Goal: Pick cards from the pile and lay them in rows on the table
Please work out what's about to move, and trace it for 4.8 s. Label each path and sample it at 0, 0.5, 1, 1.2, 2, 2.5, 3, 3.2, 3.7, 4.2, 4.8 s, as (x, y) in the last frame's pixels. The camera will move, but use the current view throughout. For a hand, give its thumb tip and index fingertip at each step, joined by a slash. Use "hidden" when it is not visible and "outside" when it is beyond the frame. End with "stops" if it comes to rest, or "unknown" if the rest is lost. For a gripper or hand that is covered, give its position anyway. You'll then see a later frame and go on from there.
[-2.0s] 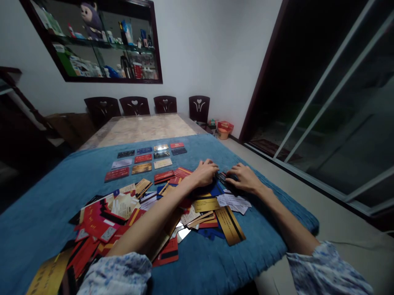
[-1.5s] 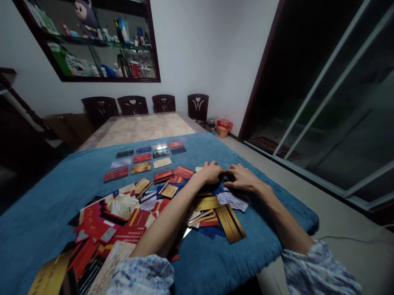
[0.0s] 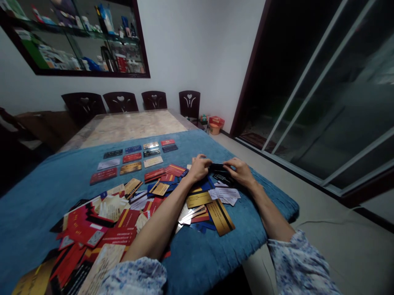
black card with white text: (216, 167) (217, 166) (219, 163) (219, 162) (216, 165) (216, 164) (217, 163) (215, 164) (215, 165) (208, 166) (181, 170)
left hand: (206, 165)/(213, 166) (206, 165)/(211, 164) (207, 164)/(211, 163) (208, 166)/(212, 166) (208, 165)/(215, 160) (206, 168)/(211, 162) (208, 170)/(211, 159) (207, 170)/(209, 159) (204, 170)/(208, 164) (200, 172)/(201, 168) (172, 179)/(173, 173)
right hand: (224, 166)/(220, 166) (224, 169)/(221, 163) (220, 167)/(220, 167) (221, 164)/(221, 163) (219, 164)/(215, 163) (220, 168)/(216, 160) (220, 168)/(218, 158) (220, 169)/(217, 157) (220, 170)/(218, 160) (215, 172)/(213, 163) (190, 175)/(187, 167)

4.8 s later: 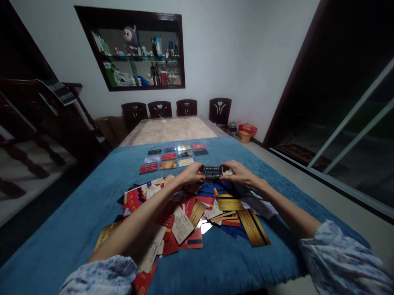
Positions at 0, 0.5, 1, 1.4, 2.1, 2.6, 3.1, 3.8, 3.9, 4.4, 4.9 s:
black card with white text: (212, 172) (188, 170) (166, 165) (156, 158) (152, 152) (153, 151) stops
left hand: (203, 179)/(205, 174) (181, 178)/(183, 169) (161, 173)/(164, 166) (152, 167)/(154, 161) (147, 158)/(151, 155) (148, 158)/(152, 156) (149, 159)/(151, 158) (149, 159)/(152, 154) (148, 159)/(151, 153) (155, 151)/(156, 153) (183, 159)/(184, 162)
right hand: (221, 178)/(218, 170) (198, 176)/(197, 171) (177, 171)/(177, 166) (166, 165)/(168, 160) (161, 157)/(161, 152) (161, 156)/(162, 153) (162, 156)/(163, 154) (163, 156)/(163, 152) (165, 154)/(164, 150) (180, 151)/(182, 152) (201, 156)/(206, 159)

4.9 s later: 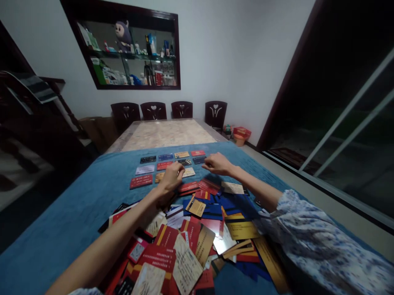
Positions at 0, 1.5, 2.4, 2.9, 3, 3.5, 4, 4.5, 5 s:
black card with white text: hidden (267, 203) (262, 191) (249, 175) (248, 174) (251, 171) (247, 174) stops
left hand: (182, 170)/(183, 173) (254, 202)/(264, 202) (245, 187)/(252, 191) (234, 176)/(242, 176) (234, 175)/(241, 174) (235, 173)/(239, 173) (239, 174)/(245, 170) (233, 175)/(239, 171) (232, 179)/(238, 170)
right hand: (203, 166)/(208, 169) (274, 211)/(270, 205) (275, 196)/(268, 196) (259, 180)/(255, 179) (255, 179)/(252, 179) (255, 172)/(251, 170) (250, 175)/(246, 172) (253, 180)/(248, 172) (251, 182)/(248, 170)

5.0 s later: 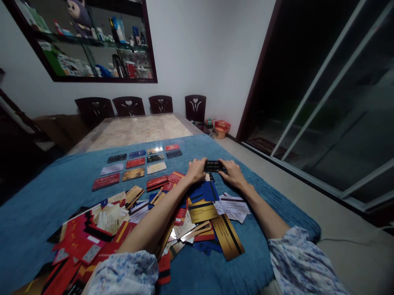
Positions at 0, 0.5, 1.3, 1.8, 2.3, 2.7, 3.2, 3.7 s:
black card with white text: (213, 166) (212, 166) (209, 170) (200, 173) (184, 173) (168, 173) (149, 172) (131, 170)
left hand: (201, 171)/(207, 162) (202, 171)/(205, 166) (199, 175)/(202, 169) (192, 178)/(193, 169) (175, 180)/(176, 172) (159, 181)/(161, 173) (139, 181)/(143, 174) (121, 180)/(125, 172)
right hand: (219, 171)/(217, 160) (220, 172)/(216, 160) (216, 176)/(214, 166) (209, 177)/(205, 168) (193, 178)/(189, 169) (177, 178)/(175, 171) (159, 177)/(157, 170) (142, 175)/(141, 168)

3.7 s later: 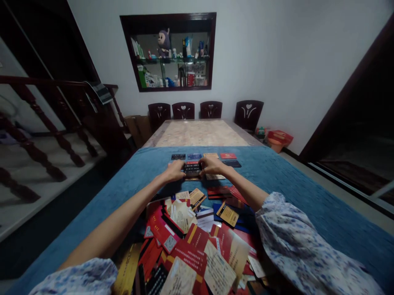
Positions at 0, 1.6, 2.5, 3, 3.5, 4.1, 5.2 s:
black card with white text: (192, 168) (178, 156) stops
left hand: (183, 175)/(186, 169) (172, 161)/(175, 159) (172, 162)/(175, 160) (170, 162)/(174, 156) (174, 159)/(177, 153) (195, 166)/(200, 162) (266, 208)/(278, 208)
right hand: (201, 175)/(200, 168) (184, 161)/(184, 156) (187, 160)/(185, 158) (187, 159)/(185, 154) (206, 155)/(204, 156) (238, 170)/(236, 173) (304, 225)/(301, 222)

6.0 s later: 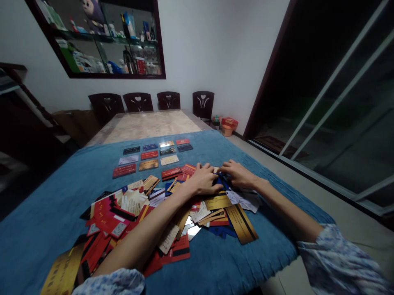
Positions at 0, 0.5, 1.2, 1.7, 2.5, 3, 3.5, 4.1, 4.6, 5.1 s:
blue card with white text: (221, 179) (220, 176) (221, 175) (223, 174) (220, 169) (219, 169) (219, 167) (216, 169) (216, 167) (202, 165)
left hand: (221, 186)/(217, 183) (217, 185)/(217, 184) (226, 188)/(218, 181) (222, 182)/(217, 182) (206, 171)/(214, 167) (205, 175)/(212, 168) (206, 173)/(211, 164) (205, 173)/(209, 167) (206, 172)/(207, 168) (193, 172)/(192, 167)
right hand: (231, 178)/(217, 174) (227, 177)/(215, 175) (227, 178)/(215, 176) (229, 173)/(218, 174) (228, 170)/(222, 166) (226, 172)/(222, 165) (226, 174)/(222, 163) (225, 173)/(221, 162) (224, 172)/(220, 163) (210, 171)/(206, 162)

